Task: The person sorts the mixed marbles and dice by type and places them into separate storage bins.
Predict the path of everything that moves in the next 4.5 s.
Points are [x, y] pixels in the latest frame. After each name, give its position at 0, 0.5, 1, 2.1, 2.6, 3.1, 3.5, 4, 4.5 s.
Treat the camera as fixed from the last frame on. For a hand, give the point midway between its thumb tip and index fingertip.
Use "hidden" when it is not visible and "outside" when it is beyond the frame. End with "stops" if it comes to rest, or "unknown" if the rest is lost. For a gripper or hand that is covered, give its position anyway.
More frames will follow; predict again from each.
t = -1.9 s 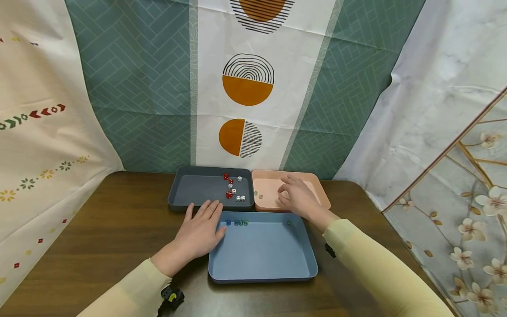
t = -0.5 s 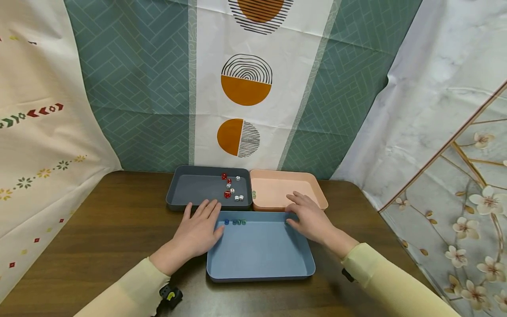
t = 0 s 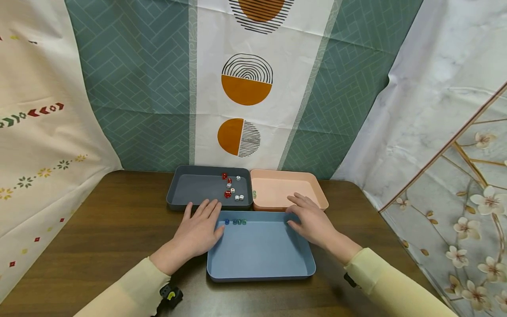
green glass marble: [287, 223] [287, 223] [287, 223] [287, 223] [287, 219] [286, 214] [285, 209] [283, 202] [280, 197]
right hand: [287, 220] [287, 224] [288, 226] [287, 226] [286, 222] [285, 216] [284, 211] [282, 205] [280, 199]

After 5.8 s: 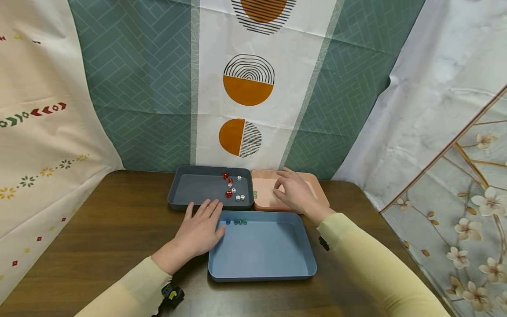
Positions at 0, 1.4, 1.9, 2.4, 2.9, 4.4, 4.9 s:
green glass marble: [275, 189] [266, 184] [263, 184] [263, 186] [263, 186] [254, 189] [254, 189]
right hand: [274, 192] [265, 187] [262, 187] [262, 188] [261, 187] [263, 185] [257, 197]

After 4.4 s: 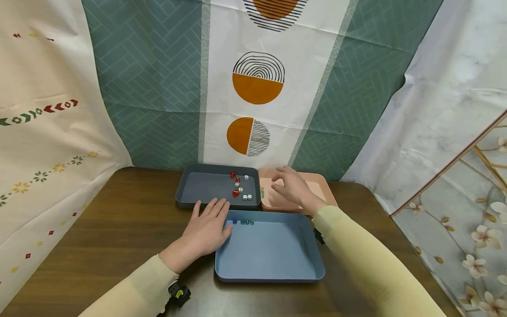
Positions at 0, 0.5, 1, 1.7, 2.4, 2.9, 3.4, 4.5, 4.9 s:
green glass marble: [252, 223] [252, 223] [252, 223] [252, 223] [253, 222] [254, 225] [256, 224] [272, 209] [277, 203]
right hand: [270, 184] [264, 197] [258, 216] [252, 224] [252, 226] [253, 228] [255, 226] [271, 210] [274, 205]

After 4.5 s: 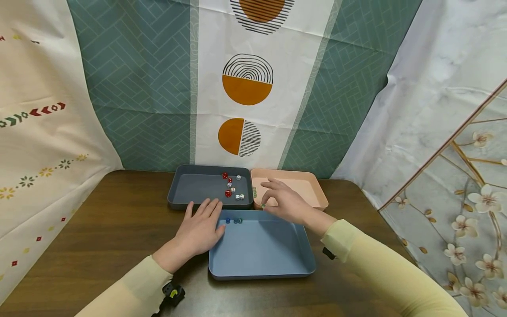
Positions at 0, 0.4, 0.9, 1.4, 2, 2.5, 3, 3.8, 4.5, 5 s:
green glass marble: [264, 207] [268, 202] [270, 194] [270, 191] [269, 188] [268, 186] [267, 187] [263, 192] [258, 191] [258, 191]
right hand: [263, 209] [266, 204] [269, 197] [269, 193] [267, 190] [266, 188] [266, 188] [262, 193] stops

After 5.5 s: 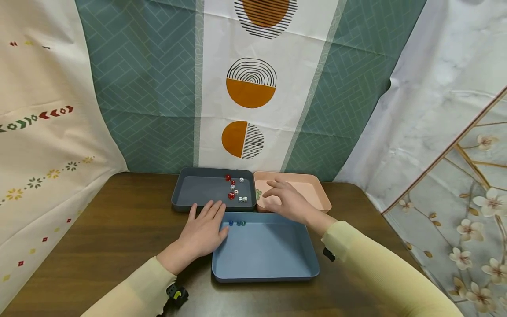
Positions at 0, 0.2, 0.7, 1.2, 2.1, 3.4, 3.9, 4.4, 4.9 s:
dark green glass marble: [243, 224] [243, 224] [243, 224] [243, 224] [243, 224] [246, 226] [250, 221] [259, 210] [267, 203]
right hand: [262, 203] [260, 207] [251, 218] [246, 224] [243, 228] [245, 229] [248, 224] [257, 212] [266, 205]

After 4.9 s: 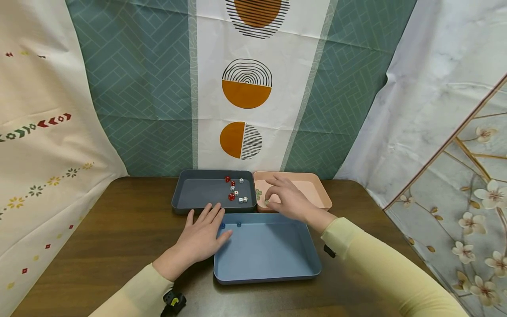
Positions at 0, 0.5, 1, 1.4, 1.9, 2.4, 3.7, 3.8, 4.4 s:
dark green glass marble: [266, 203] [273, 195] [275, 191] [277, 190] [275, 193] [274, 196] hidden hidden hidden
right hand: [265, 205] [272, 198] [274, 193] [276, 192] [274, 195] [272, 197] [266, 197] [265, 198] [258, 207]

